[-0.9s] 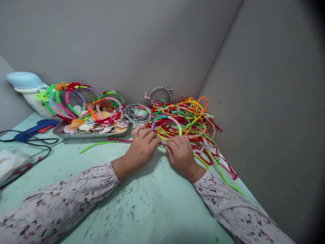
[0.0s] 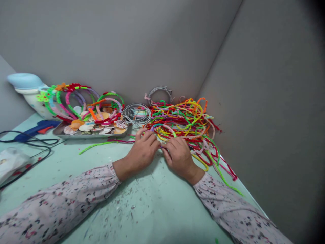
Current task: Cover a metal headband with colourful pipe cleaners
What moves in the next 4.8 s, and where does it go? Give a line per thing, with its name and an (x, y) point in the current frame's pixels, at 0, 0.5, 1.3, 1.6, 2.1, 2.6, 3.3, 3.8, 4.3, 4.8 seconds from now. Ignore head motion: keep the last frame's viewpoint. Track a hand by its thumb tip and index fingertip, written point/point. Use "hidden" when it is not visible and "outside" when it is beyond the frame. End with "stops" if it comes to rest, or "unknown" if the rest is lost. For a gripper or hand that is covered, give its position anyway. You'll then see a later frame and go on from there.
purple pipe cleaner: (157, 137) (161, 141) (155, 144) (157, 145) (153, 151) (153, 146) (156, 134) (159, 134) stops
left hand: (158, 145)/(159, 147) (159, 144)/(162, 137) (163, 149)/(161, 144) (157, 142)/(162, 136) (160, 144)/(162, 143) (160, 145)/(161, 144) (160, 146)/(158, 147) (160, 144)/(161, 144) (159, 144)/(157, 147) (159, 144)/(158, 146)
right hand: (164, 149)/(163, 149) (166, 146)/(165, 145) (170, 143)/(169, 142) (169, 144)/(167, 143) (166, 148)/(164, 146) (166, 148)/(163, 146) (164, 149)/(164, 147) (165, 147)/(164, 146) (164, 149)/(164, 150) (164, 149)/(164, 150)

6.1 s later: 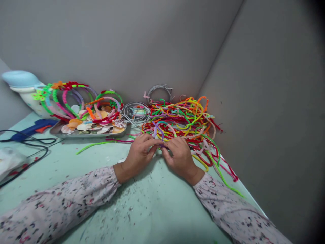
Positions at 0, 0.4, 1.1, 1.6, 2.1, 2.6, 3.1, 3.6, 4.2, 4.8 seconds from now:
headband wrapped in multicoloured pipe cleaners: (165, 123) (166, 122) (169, 117) (169, 118) (169, 117) (169, 116) (168, 116) (168, 116) (167, 119) (165, 120)
purple pipe cleaner: (161, 132) (162, 132) (160, 131) (157, 135) (160, 143) (161, 144) (161, 145) (159, 147) (158, 149) (156, 151)
left hand: (158, 145)/(163, 143) (158, 146)/(165, 144) (159, 146)/(162, 144) (159, 146)/(160, 146) (159, 146)/(159, 146) (160, 146)/(160, 145) (159, 146)/(159, 147) (159, 144)/(157, 151) (155, 147)/(162, 143) (158, 146)/(158, 145)

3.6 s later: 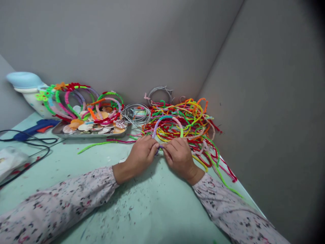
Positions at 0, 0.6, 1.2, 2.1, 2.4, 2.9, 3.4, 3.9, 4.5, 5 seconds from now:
purple pipe cleaner: (159, 147) (158, 149) (156, 151) (154, 150) (154, 151) (155, 144) (156, 140) (156, 136) (162, 135) (163, 134)
left hand: (159, 144)/(157, 151) (155, 147)/(163, 143) (158, 146)/(159, 145) (160, 148)/(157, 149) (160, 147)/(159, 148) (160, 148)/(157, 149) (160, 148)/(158, 148) (159, 147)/(155, 151) (159, 148)/(162, 146) (159, 148)/(162, 145)

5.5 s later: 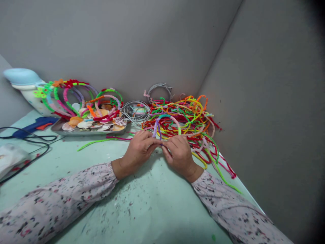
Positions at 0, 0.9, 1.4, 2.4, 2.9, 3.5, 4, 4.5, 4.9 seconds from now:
headband wrapped in multicoloured pipe cleaners: (167, 117) (168, 116) (167, 116) (167, 116) (167, 116) (167, 116) (164, 121) stops
purple pipe cleaner: (159, 131) (159, 131) (159, 131) (160, 142) (160, 142) (160, 140) (157, 143) (157, 143) (157, 146)
left hand: (160, 144)/(161, 142) (160, 144)/(159, 142) (160, 144)/(161, 142) (159, 144)/(157, 144) (158, 142)/(157, 144) (156, 142)/(159, 142) (152, 136)/(158, 135) (157, 143)/(158, 141) (158, 144)/(158, 142)

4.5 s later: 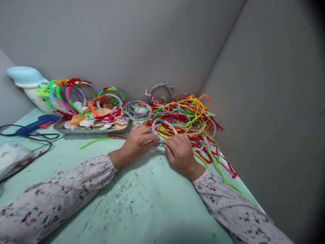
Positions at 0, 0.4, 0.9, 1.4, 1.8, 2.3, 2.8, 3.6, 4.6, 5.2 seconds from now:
purple pipe cleaner: (158, 142) (158, 145) (156, 147) (151, 148) (151, 143) (151, 141) (151, 140) (152, 136) (155, 132) (155, 132)
left hand: (158, 142)/(159, 140) (159, 143)/(159, 141) (159, 144)/(160, 143) (160, 145)/(159, 145) (160, 144)/(159, 144) (160, 145)/(157, 147) (159, 143)/(158, 145) (158, 141)/(156, 145) (159, 143)/(162, 140) (159, 142)/(161, 141)

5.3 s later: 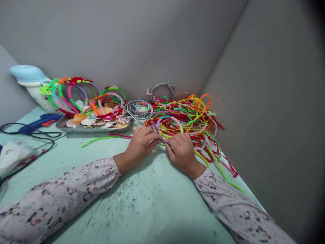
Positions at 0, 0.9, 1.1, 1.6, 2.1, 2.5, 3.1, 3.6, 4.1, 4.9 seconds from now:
headband wrapped in multicoloured pipe cleaners: (170, 117) (170, 115) (170, 116) (169, 120) (171, 119) (170, 120) (166, 123) (165, 124) (166, 124) (170, 118)
purple pipe cleaner: (157, 131) (158, 131) (158, 131) (158, 132) (159, 133) (160, 135) (159, 135) (159, 138) (157, 136) (152, 137)
left hand: (161, 141)/(162, 140) (161, 141)/(161, 139) (160, 140)/(161, 139) (161, 140)/(161, 140) (161, 142)/(161, 141) (160, 142)/(162, 137) (161, 142)/(162, 140) (161, 144)/(160, 142) (163, 143)/(162, 141) (162, 142)/(156, 148)

